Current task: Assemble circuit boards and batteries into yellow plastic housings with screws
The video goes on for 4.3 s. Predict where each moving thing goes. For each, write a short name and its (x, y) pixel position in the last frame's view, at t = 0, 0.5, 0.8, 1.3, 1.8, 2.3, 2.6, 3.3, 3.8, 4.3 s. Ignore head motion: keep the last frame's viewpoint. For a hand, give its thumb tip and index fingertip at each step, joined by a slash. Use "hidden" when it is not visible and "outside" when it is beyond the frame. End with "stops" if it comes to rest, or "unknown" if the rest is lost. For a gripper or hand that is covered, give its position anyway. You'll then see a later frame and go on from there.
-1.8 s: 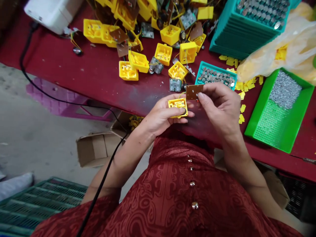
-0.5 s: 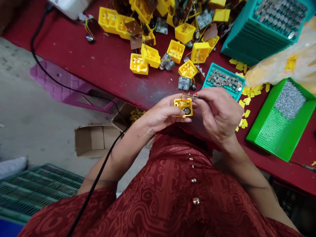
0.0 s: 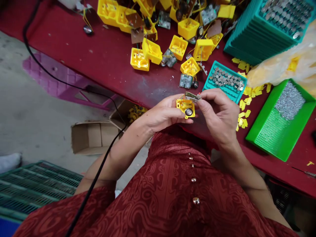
yellow plastic housing: (186, 109) (185, 111) (182, 111) (186, 115) (195, 119) (203, 121) (205, 122) stops
brown and grey circuit board: (193, 96) (197, 100) (195, 111) (190, 118) (197, 126) (206, 125) (208, 125) (210, 125) (209, 128) (207, 124)
left hand: (189, 119)/(194, 102) (196, 109)/(195, 102) (189, 116)/(193, 102) (185, 126)/(198, 105) (194, 124)/(202, 109) (207, 130)/(210, 113) (215, 133)/(215, 113) (215, 135)/(215, 114) (213, 140)/(215, 117) (215, 130)/(214, 113)
right hand: (197, 99)/(195, 101) (204, 102)/(200, 101) (201, 111)/(198, 111) (200, 121)/(192, 123) (206, 127)/(197, 129) (213, 126)/(206, 128) (215, 126)/(208, 129) (215, 124)/(209, 128) (215, 124)/(206, 127) (214, 120)/(207, 124)

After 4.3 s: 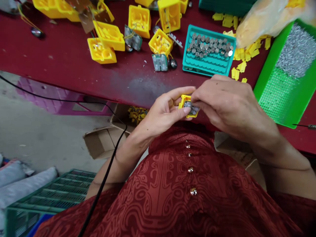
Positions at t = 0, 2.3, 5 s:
yellow plastic housing: (189, 106) (232, 105) (237, 117)
brown and grey circuit board: (190, 107) (232, 105) (237, 117)
left hand: (198, 112)/(198, 92) (244, 104)/(238, 95) (245, 118)/(248, 116)

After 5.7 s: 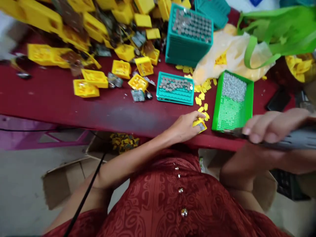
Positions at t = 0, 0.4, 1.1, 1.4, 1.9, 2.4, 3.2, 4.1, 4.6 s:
yellow plastic housing: (200, 125) (172, 117) (156, 105) (157, 106) (162, 108) (165, 112) (166, 110) (163, 106) (163, 104)
brown and grey circuit board: (200, 126) (170, 115) hidden hidden hidden hidden hidden hidden hidden
silver button batteries: hidden hidden hidden hidden (172, 91) (167, 100) (176, 99) (169, 100) (173, 100)
left hand: (199, 128)/(205, 120) (179, 114)/(178, 109) (155, 97)/(163, 102) (156, 96)/(162, 101) (161, 100)/(164, 101) (167, 105)/(167, 107) (164, 105)/(165, 105) (161, 101)/(162, 101) (163, 104)/(164, 95)

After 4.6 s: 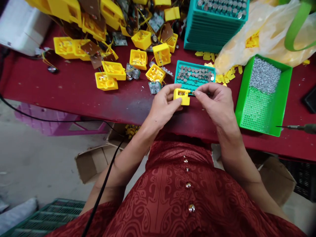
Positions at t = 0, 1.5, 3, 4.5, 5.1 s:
yellow plastic housing: (182, 97) (179, 98) (183, 105) (188, 114) (176, 104)
silver button batteries: (194, 93) hidden hidden (186, 110) (174, 101)
left hand: (182, 97)/(183, 87) (181, 104)/(180, 87) (185, 108)/(186, 97) (189, 117)/(191, 107) (179, 107)/(177, 95)
right hand: (194, 92)/(194, 95) (184, 95)/(185, 96) (182, 100)/(179, 104) (194, 98)/(184, 102) (194, 98)/(192, 102)

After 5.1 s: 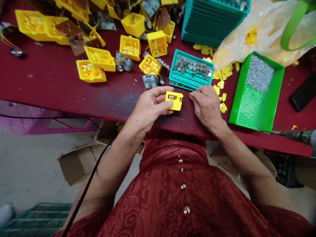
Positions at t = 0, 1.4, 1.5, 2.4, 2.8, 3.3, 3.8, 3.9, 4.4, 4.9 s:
yellow plastic housing: (174, 101) (189, 104) (193, 107) (191, 106) (193, 106) (193, 108) (194, 113) (194, 115) (203, 117) (213, 117)
grey electric screwdriver: (306, 137) (306, 137) (306, 137) (306, 137) (306, 137) (306, 137) (306, 137) (306, 137) (306, 137) outside
small yellow battery cover: hidden hidden hidden (212, 107) (198, 107) (194, 105) (194, 110) (195, 112) (203, 114) (213, 114)
silver button batteries: (172, 97) (187, 101) (191, 103) (190, 103) (192, 103) hidden hidden hidden hidden hidden
left hand: (177, 104)/(175, 91) (198, 107)/(191, 97) (202, 111)/(194, 100) (197, 109)/(193, 100) (196, 109)/(194, 95) (197, 106)/(196, 100) (197, 116)/(197, 106) (195, 120)/(197, 109) (207, 122)/(204, 110) (221, 123)/(212, 110)
right hand: (191, 94)/(189, 99) (204, 99)/(204, 103) (201, 104)/(201, 107) (214, 109)/(208, 111) (202, 105)/(203, 104) (196, 104)/(202, 107) (195, 111)/(196, 108) (194, 115)/(197, 112) unknown

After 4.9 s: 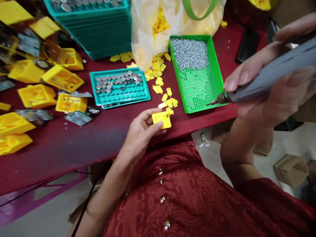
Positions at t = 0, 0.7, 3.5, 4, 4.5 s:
yellow plastic housing: (161, 120) (164, 116) (123, 171) hidden hidden
grey electric screwdriver: (274, 74) (257, 55) (228, 81) stops
yellow plastic housing: (63, 78) (63, 78) (63, 78) (63, 78) (26, 73)
left hand: (168, 123)/(161, 112) (172, 116)/(165, 108) (121, 175)/(135, 162) (41, 131)/(55, 122) unknown
right hand: (273, 62)/(237, 48) (231, 53)/(224, 53) unknown

